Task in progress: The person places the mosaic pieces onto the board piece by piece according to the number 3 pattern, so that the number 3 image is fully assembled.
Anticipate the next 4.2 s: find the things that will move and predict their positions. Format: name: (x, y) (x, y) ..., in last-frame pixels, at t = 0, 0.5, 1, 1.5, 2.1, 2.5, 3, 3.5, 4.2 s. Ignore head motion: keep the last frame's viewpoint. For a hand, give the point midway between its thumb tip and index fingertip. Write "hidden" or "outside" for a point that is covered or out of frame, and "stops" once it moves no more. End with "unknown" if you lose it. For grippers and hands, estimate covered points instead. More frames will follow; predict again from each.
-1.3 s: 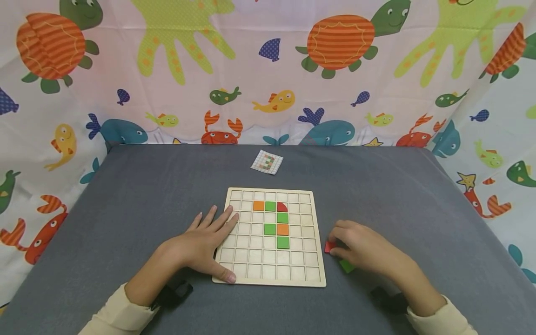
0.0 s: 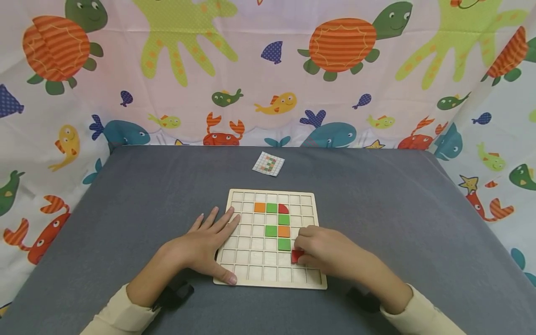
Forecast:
red quarter-circle tile: (296, 257) (285, 259) stops
green square tile: (348, 268) (348, 268) (348, 268) (348, 268) (348, 268) (344, 269) (333, 262) (329, 256) (314, 254)
right hand: (301, 257) (292, 260) (287, 261) (290, 265) (342, 253) (351, 258) (340, 260) (341, 256) (322, 256)

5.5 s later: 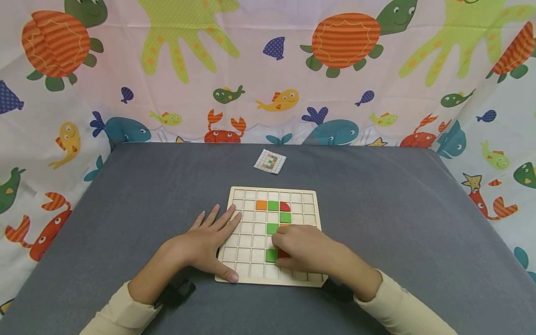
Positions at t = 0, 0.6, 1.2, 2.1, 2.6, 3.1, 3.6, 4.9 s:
orange square tile: hidden hidden (348, 260) (334, 253) (313, 250) (286, 254) (266, 258) (258, 255)
right hand: (284, 257) (285, 262) (342, 260) (330, 257) (309, 254) (287, 256) (270, 260) (284, 239)

